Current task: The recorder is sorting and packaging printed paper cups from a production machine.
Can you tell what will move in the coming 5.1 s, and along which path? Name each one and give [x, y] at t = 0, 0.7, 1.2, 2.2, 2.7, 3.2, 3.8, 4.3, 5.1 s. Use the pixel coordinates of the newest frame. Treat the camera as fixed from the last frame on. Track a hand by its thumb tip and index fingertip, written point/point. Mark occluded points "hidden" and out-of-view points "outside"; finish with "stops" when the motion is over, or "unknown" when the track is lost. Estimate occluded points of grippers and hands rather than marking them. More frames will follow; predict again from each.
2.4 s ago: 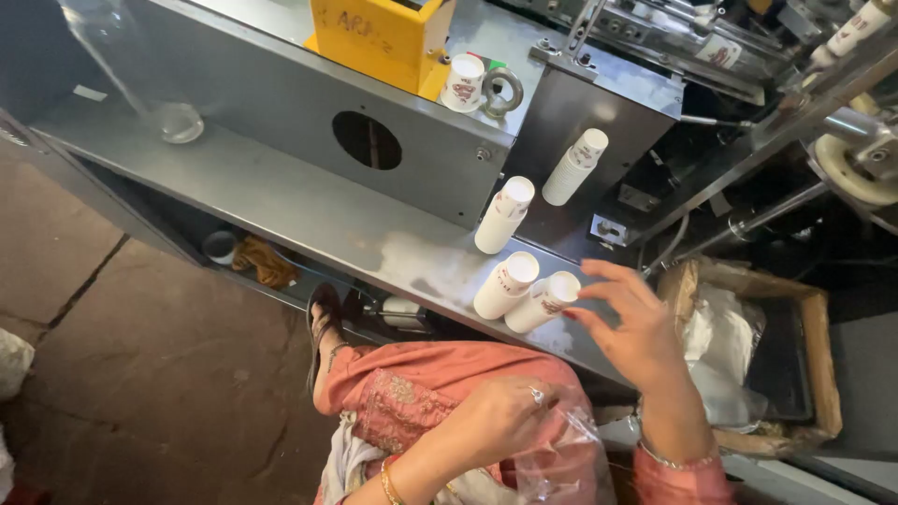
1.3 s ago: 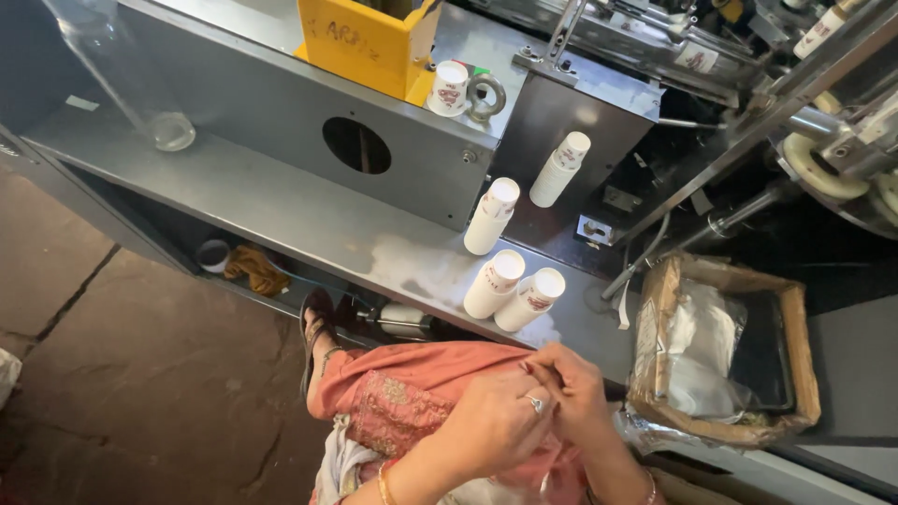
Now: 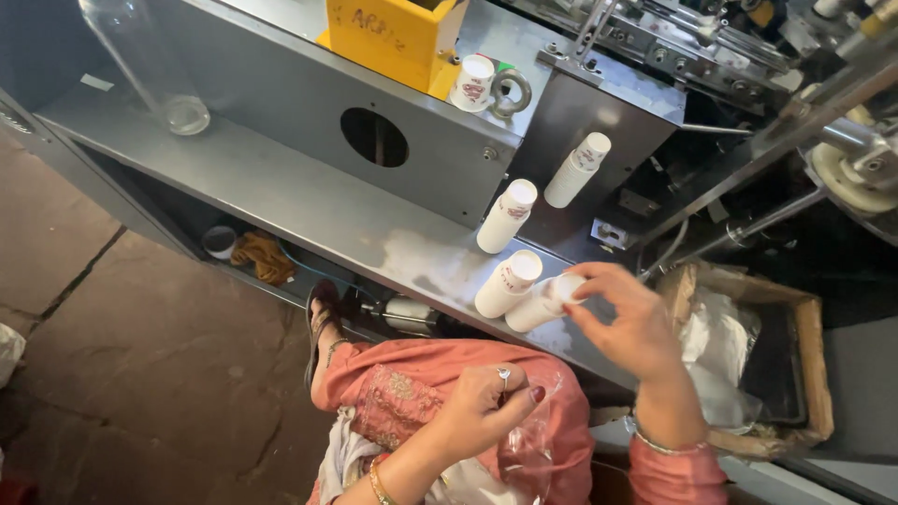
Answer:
stack of printed paper cups: [543, 303] [546, 297] [545, 321] [587, 480] [720, 473] hidden hidden hidden hidden
clear plastic sleeve: [530, 442] [576, 412] [577, 295] [597, 454] [713, 471] hidden hidden hidden hidden
clear plastic sleeve: hidden hidden hidden hidden hidden hidden [722, 358] [689, 367] [592, 429]
left hand: [536, 393]/[505, 406] [552, 354]/[555, 354] [518, 319]/[518, 319] [601, 457]/[608, 424] [579, 420]/[577, 419] [566, 399]/[564, 407] [571, 400]/[563, 410] [573, 396]/[567, 409] [563, 373]/[561, 377]
right hand: [571, 304]/[578, 291] [601, 345]/[597, 344] [569, 315]/[570, 286] [650, 373]/[657, 371] [759, 496]/[763, 474] [705, 347]/[718, 332] [737, 350]/[740, 344] [711, 362]/[702, 350] [612, 425]/[604, 419]

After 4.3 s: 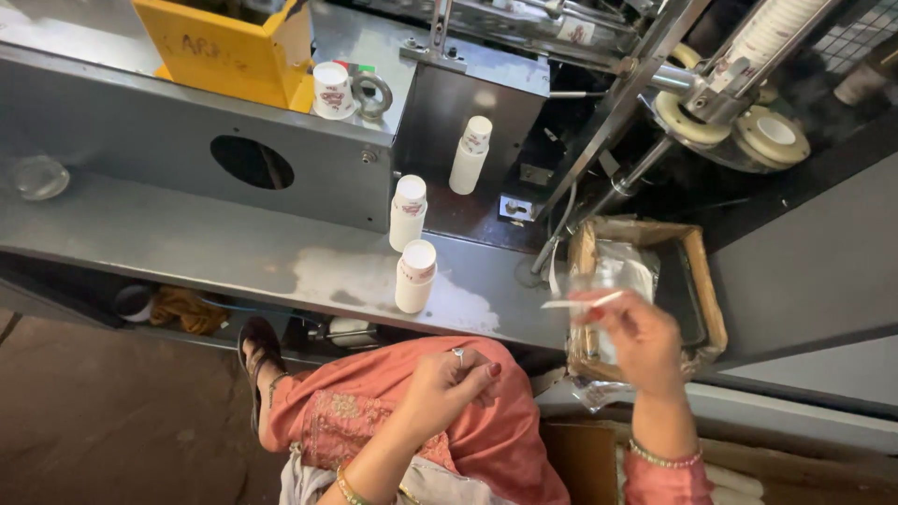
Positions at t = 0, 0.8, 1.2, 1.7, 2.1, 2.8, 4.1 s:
stack of printed paper cups: [470, 156] [470, 156] [470, 156] [469, 154] [460, 220] [439, 291] [439, 291]
stack of printed paper cups: [407, 213] [407, 213] [407, 213] [407, 213] [407, 213] [407, 213] [488, 244]
clear plastic sleeve: [589, 316] [511, 396] [500, 376] [483, 359] [486, 359] [499, 375] [471, 390]
left hand: [492, 369]/[491, 382] [476, 350]/[476, 354] [455, 337]/[445, 365] [454, 352]/[444, 368] [456, 355]/[453, 363] [477, 373]/[472, 381] [442, 341]/[451, 332]
right hand: [606, 307]/[596, 298] [529, 387]/[522, 383] [519, 288]/[508, 293] [466, 131]/[479, 115] [461, 211]/[472, 191] [486, 229]/[482, 224] [464, 287]/[460, 245]

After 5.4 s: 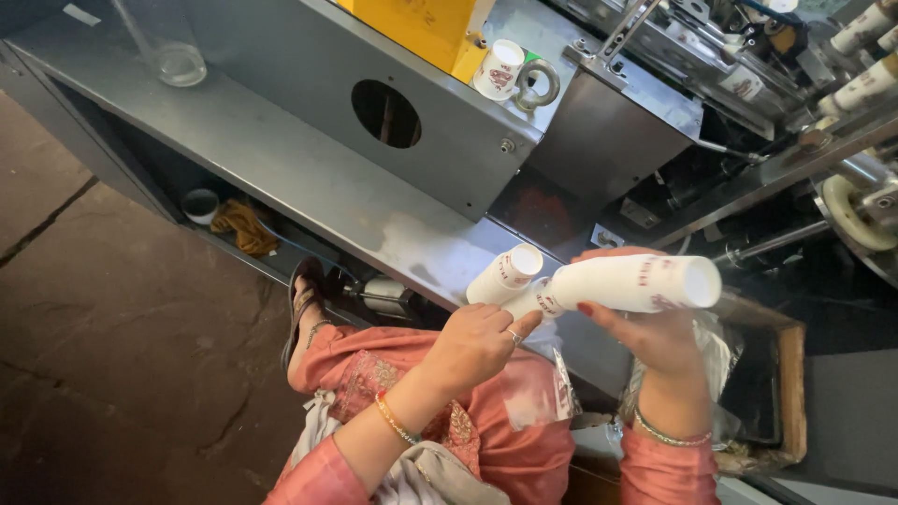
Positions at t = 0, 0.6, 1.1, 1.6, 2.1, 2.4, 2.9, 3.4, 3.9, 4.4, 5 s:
stack of printed paper cups: [634, 283] [622, 300] [686, 303] [602, 273] [570, 275] [558, 263] [597, 250] [591, 258] [603, 248] stops
clear plastic sleeve: [537, 389] [540, 390] [540, 390] [544, 393] [541, 405] [532, 394] [534, 399] [524, 365] [563, 403] [575, 441] [640, 346]
left hand: [515, 334]/[538, 314] [515, 339]/[542, 316] [516, 342]/[542, 317] [536, 358]/[556, 345] [529, 344]/[531, 339] [522, 341]/[520, 339] [522, 343]/[520, 341] [502, 339]/[505, 336] [540, 371]/[569, 350] [561, 397]/[545, 400] [525, 297]/[529, 299]
right hand: [582, 309]/[593, 266] [578, 317]/[601, 271] [621, 309]/[662, 265] [592, 299]/[622, 275] [571, 303]/[599, 259] [540, 280]/[548, 242] [583, 270]/[624, 244] [573, 272]/[601, 255] [544, 386]/[541, 367] [557, 381]/[557, 382] [565, 270]/[563, 267]

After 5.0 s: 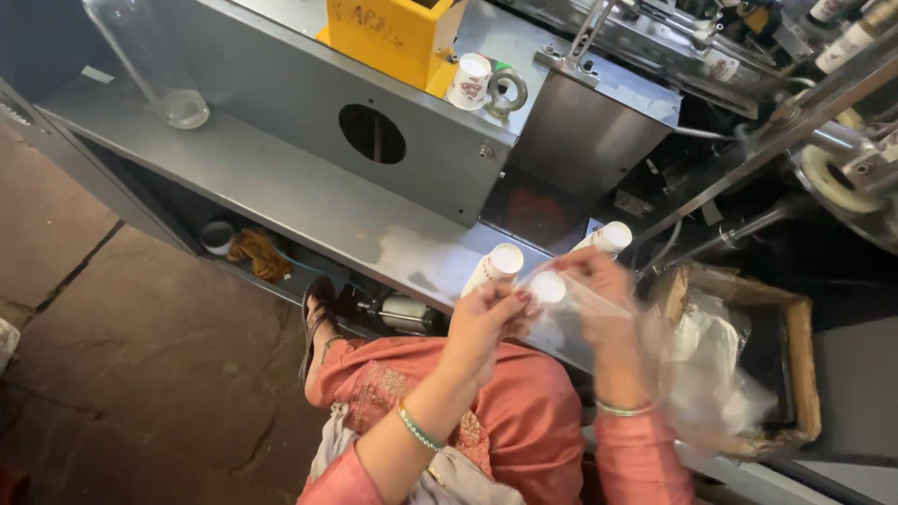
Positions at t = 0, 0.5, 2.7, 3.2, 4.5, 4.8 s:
stack of printed paper cups: [535, 302] [521, 377] hidden hidden hidden hidden
clear plastic sleeve: [638, 337] [511, 405] hidden hidden hidden hidden
tall stack of printed paper cups: hidden hidden outside outside [587, 294] [584, 267]
left hand: [521, 297]/[525, 299] [515, 332]/[518, 329] unknown
right hand: [561, 268]/[559, 265] [553, 323]/[550, 317] outside outside [605, 316]/[613, 261] [562, 301]/[570, 262]

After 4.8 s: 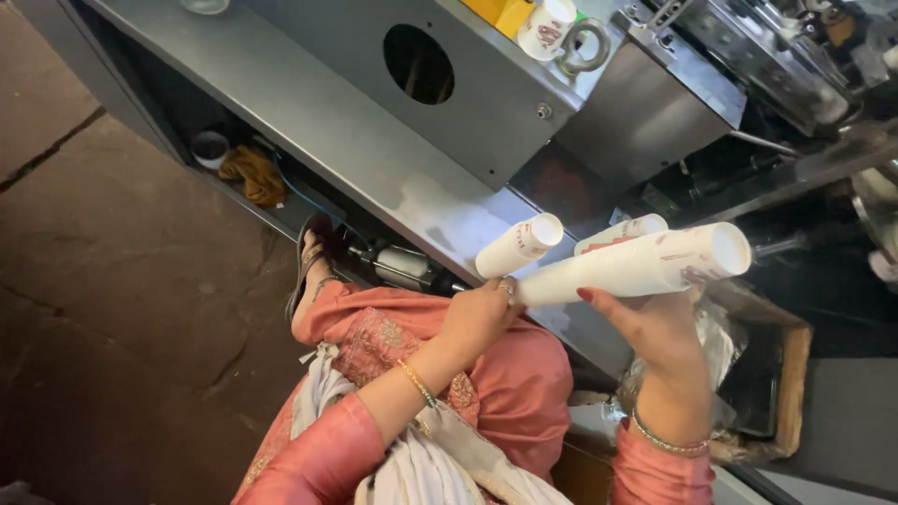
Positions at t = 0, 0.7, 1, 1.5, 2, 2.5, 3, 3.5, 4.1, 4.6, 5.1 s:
tall stack of printed paper cups: [629, 267] [632, 242] [636, 247] [563, 257] [579, 216] stops
stack of printed paper cups: hidden hidden hidden [694, 299] [569, 282] [573, 271] [572, 262] [597, 277] [578, 268] [576, 260] [568, 260]
left hand: [520, 306]/[510, 289] [546, 282]/[530, 299] [551, 282]/[535, 303] [544, 283]/[524, 313] [532, 290]/[523, 303] [541, 287]/[521, 305] [551, 287]/[524, 306] [556, 302]/[532, 319] [547, 300]/[535, 305] [551, 285]/[526, 301] [553, 286]/[527, 304]
right hand: [585, 294]/[603, 256] [580, 278]/[604, 242] [578, 280]/[600, 248] [606, 307]/[631, 273] [534, 307]/[544, 286] [567, 301]/[585, 268] [572, 285]/[590, 248] [629, 293]/[659, 261] [587, 286]/[613, 249] [575, 281]/[598, 244] [606, 278]/[639, 242]

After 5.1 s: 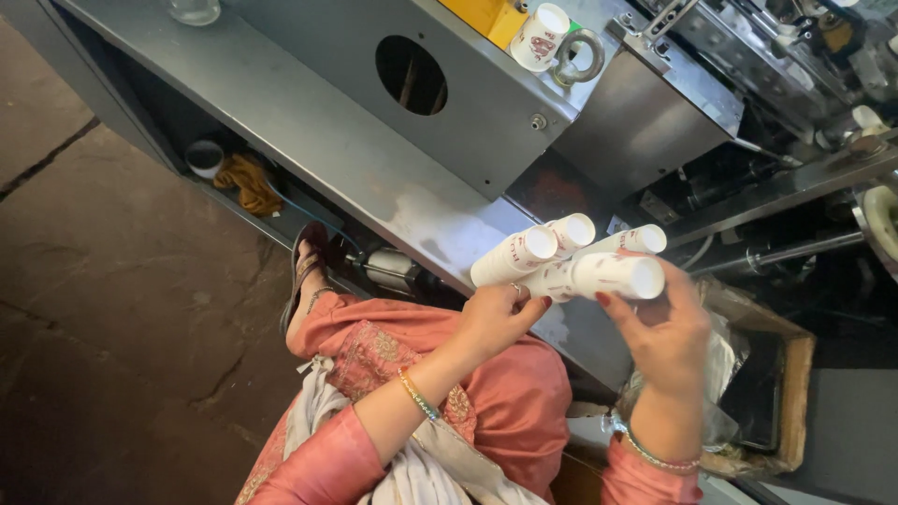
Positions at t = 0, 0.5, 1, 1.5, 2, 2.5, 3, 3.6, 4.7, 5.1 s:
stack of printed paper cups: [627, 243] [627, 243] [625, 257] [594, 307] [573, 306] [584, 300] [586, 298] [578, 299] stops
short stack of printed paper cups: hidden hidden hidden hidden hidden hidden hidden [661, 277] [602, 253] [602, 253]
clear plastic sleeve: hidden hidden hidden hidden hidden hidden hidden hidden [706, 364] [573, 395]
left hand: [546, 301]/[521, 319] [553, 333]/[527, 341] [530, 316]/[522, 322] [537, 316]/[526, 321] [523, 309]/[510, 319] [542, 315]/[524, 325] [561, 312]/[537, 325] [558, 316]/[535, 339] [554, 341]/[534, 354] [561, 322]/[554, 355]
right hand: [599, 294]/[631, 258] [657, 257]/[699, 236] [619, 260]/[653, 239] [590, 317]/[610, 287] [570, 321]/[591, 286] [578, 314]/[598, 281] [578, 316]/[596, 281] [630, 291]/[665, 266] [711, 372]/[718, 374] [611, 397]/[605, 391]

